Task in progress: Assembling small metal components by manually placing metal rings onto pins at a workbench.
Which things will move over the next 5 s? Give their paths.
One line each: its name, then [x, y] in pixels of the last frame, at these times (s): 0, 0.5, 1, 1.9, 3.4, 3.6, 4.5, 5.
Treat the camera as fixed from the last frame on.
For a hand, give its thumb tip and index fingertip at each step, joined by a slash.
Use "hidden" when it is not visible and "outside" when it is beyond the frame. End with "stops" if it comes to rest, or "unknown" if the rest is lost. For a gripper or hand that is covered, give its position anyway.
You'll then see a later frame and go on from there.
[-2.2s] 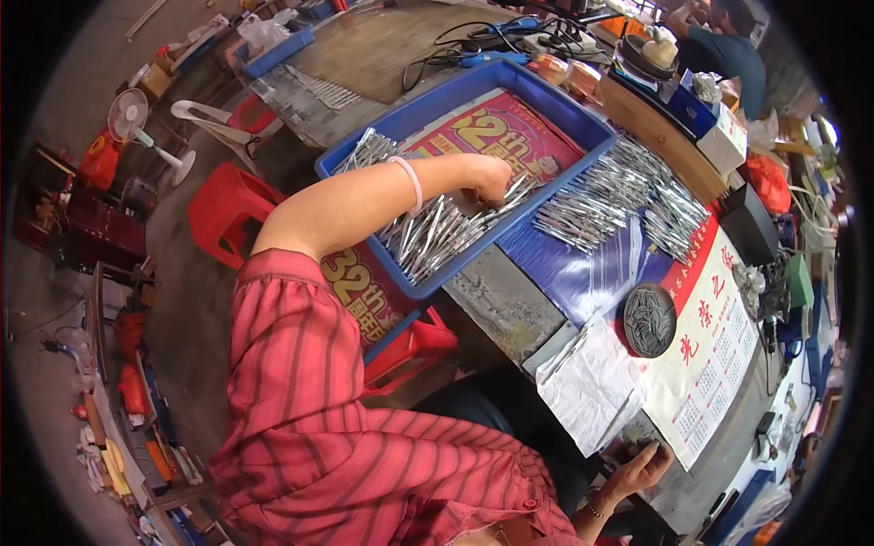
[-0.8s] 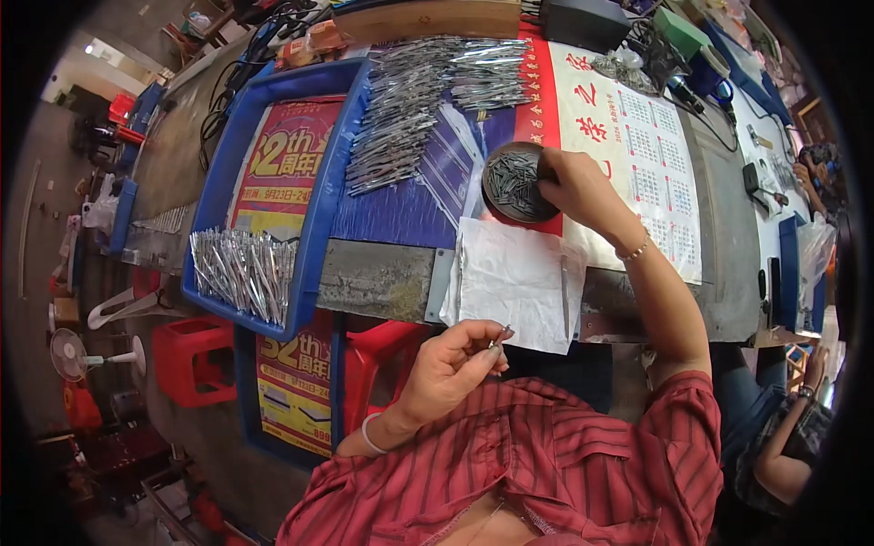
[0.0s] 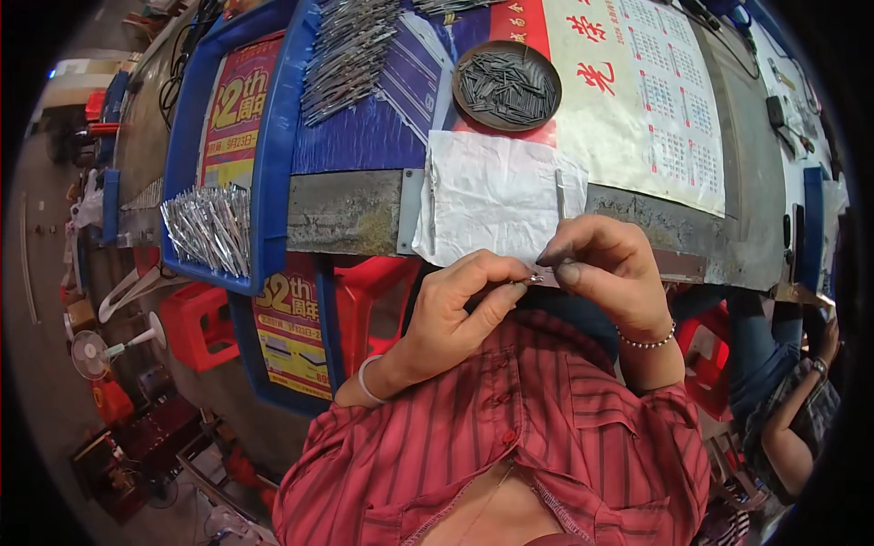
slim silver metal pin: [529, 280] [532, 282] [527, 282] [519, 292] [533, 280] [540, 278] outside hidden
left hand: [516, 292]/[521, 276] [515, 293]/[520, 278] [511, 293]/[517, 279] [510, 289]/[524, 300] [520, 271]/[537, 288] [526, 271]/[544, 285] outside outside
right hand: [564, 275]/[547, 258] [564, 286]/[561, 249] [559, 286]/[559, 249] [541, 265]/[539, 264] [552, 249]/[552, 258] [559, 247]/[558, 255] [630, 246]/[640, 238] [625, 237]/[633, 234]

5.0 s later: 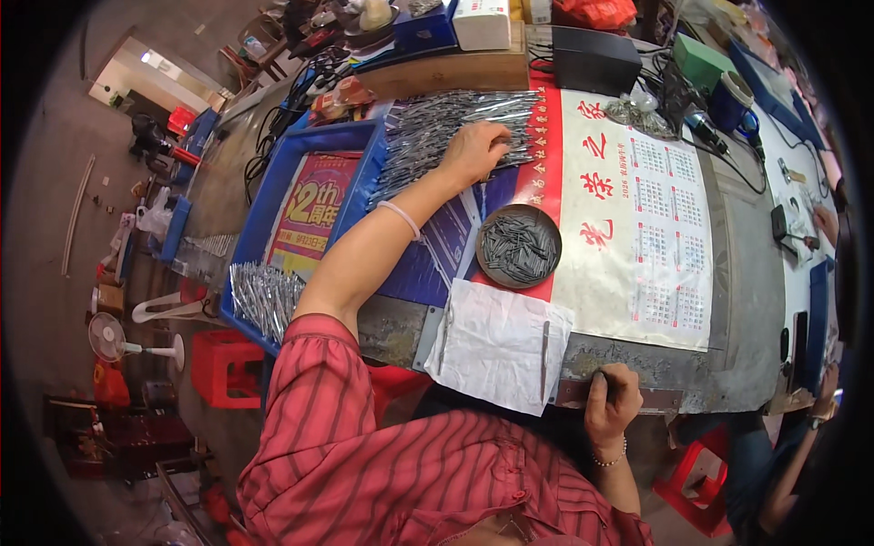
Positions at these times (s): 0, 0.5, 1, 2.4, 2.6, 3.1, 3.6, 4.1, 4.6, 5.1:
slim silver metal pin: hidden hidden hidden [432, 382] [455, 393] [448, 391] [478, 390] [494, 395] [497, 403] [516, 406]
small dark grey insert: hidden hidden hidden hidden hidden hidden hidden hidden [562, 376] [533, 401]
left hand: [505, 147]/[505, 136] [323, 174]/[324, 164] [347, 253]/[339, 257] [429, 416]/[434, 387] [449, 425]/[459, 402] [449, 413]/[451, 399] [467, 413]/[479, 383] [490, 408]/[494, 389] [496, 411]/[497, 396] [505, 417]/[511, 405]
right hand: [598, 376]/[604, 373] [612, 369]/[614, 365] [621, 359]/[623, 356] [561, 434]/[549, 413] [571, 292]/[572, 278] [531, 246]/[529, 242] [530, 238]/[528, 220] [561, 364]/[558, 337] [561, 383]/[563, 377] [544, 392]/[545, 387]

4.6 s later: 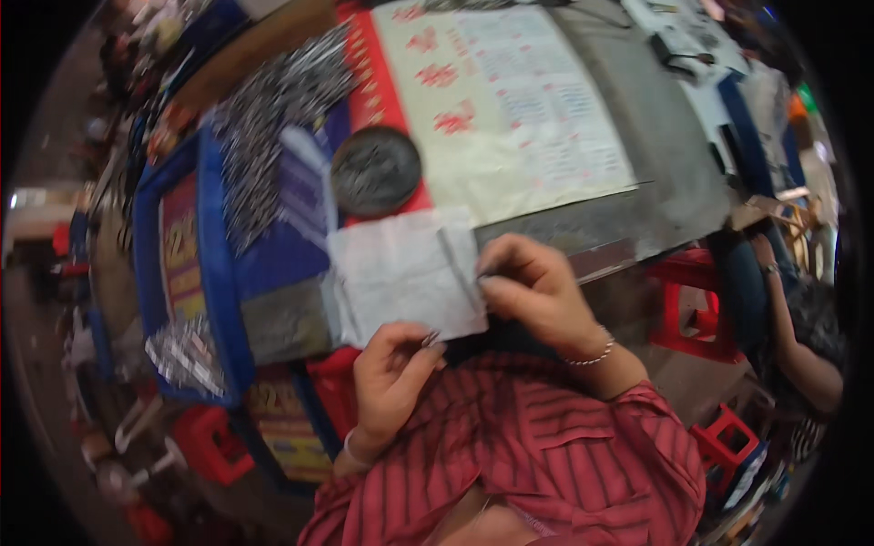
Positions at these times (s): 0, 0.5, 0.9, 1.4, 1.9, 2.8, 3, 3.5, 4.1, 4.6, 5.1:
slim silver metal pin: [430, 340] [452, 334] [450, 335] [453, 344] [451, 348] [447, 349] [446, 349] [451, 354] [447, 352] [439, 359] [419, 354]
small dark grey insert: [482, 278] [464, 320] [464, 328] [463, 339] [462, 343] [458, 343] [456, 346] [460, 347] [458, 349] hidden hidden
left hand: [434, 349]/[426, 333] [447, 351]/[446, 335] [446, 351]/[446, 334] [448, 357]/[441, 343] [445, 357]/[439, 345] unknown
right hand: [484, 287]/[484, 279] [471, 305]/[470, 299] [471, 301]/[471, 296] [481, 342]/[467, 331] [474, 342]/[471, 319] [472, 342]/[470, 315] [471, 345]/[469, 319] [474, 345]/[474, 318] [473, 347]/[475, 320] [480, 339]/[483, 317] [462, 376]/[454, 350]

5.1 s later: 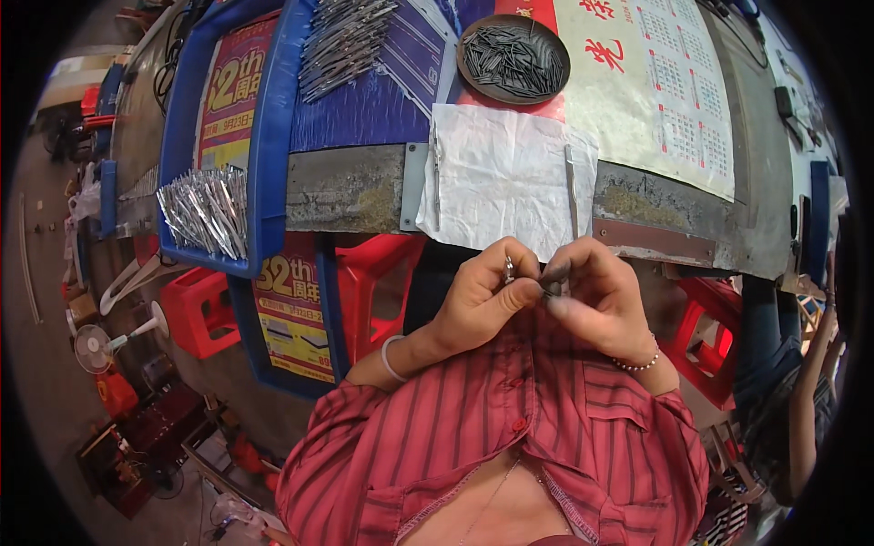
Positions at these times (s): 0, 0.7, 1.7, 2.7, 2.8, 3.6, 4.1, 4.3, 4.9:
slim silver metal pin: [509, 269] [549, 287] [552, 291] [553, 286] [553, 286] [548, 279] [549, 277] [549, 271] outside
small dark grey insert: hidden [565, 283] hidden [568, 278] [565, 277] [562, 267] [562, 267] [560, 260] hidden
left hand: [537, 288]/[531, 279] [548, 294]/[544, 279] [549, 301]/[545, 290] [543, 303]/[545, 282] [542, 305]/[545, 284] [543, 294]/[541, 276] [540, 297]/[540, 280] [541, 290]/[538, 273] outside
right hand: [550, 308]/[554, 277] [580, 270]/[581, 266] [569, 276]/[575, 275] [582, 268]/[583, 269] [576, 269]/[577, 271] [573, 255]/[569, 260] unknown

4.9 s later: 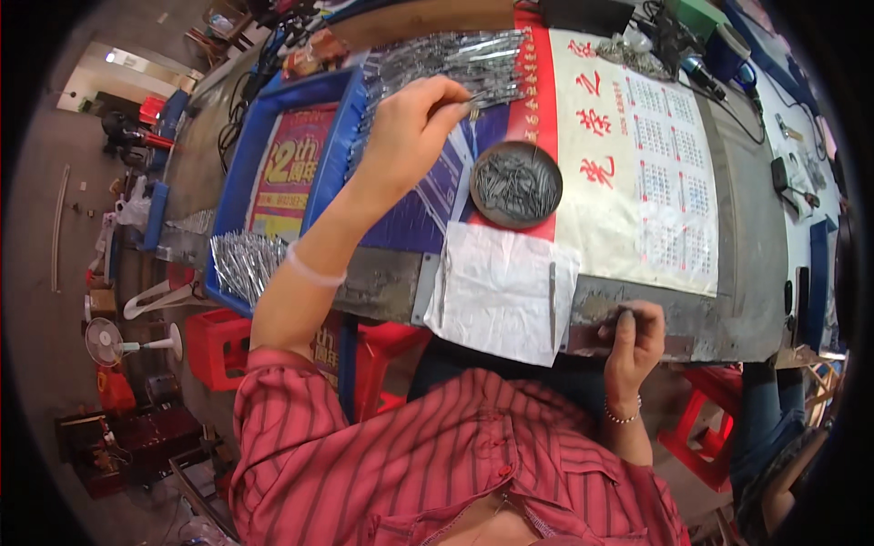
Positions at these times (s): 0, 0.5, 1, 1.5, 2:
left hand: [460, 106]/[460, 98] [498, 61]/[497, 57] [415, 60]/[417, 55] [286, 212]/[286, 204] [324, 195]/[325, 198]
right hand: [625, 313]/[626, 308] [601, 325]/[606, 322] [612, 315]/[613, 314] [623, 301]/[621, 297] [623, 297]/[624, 296]

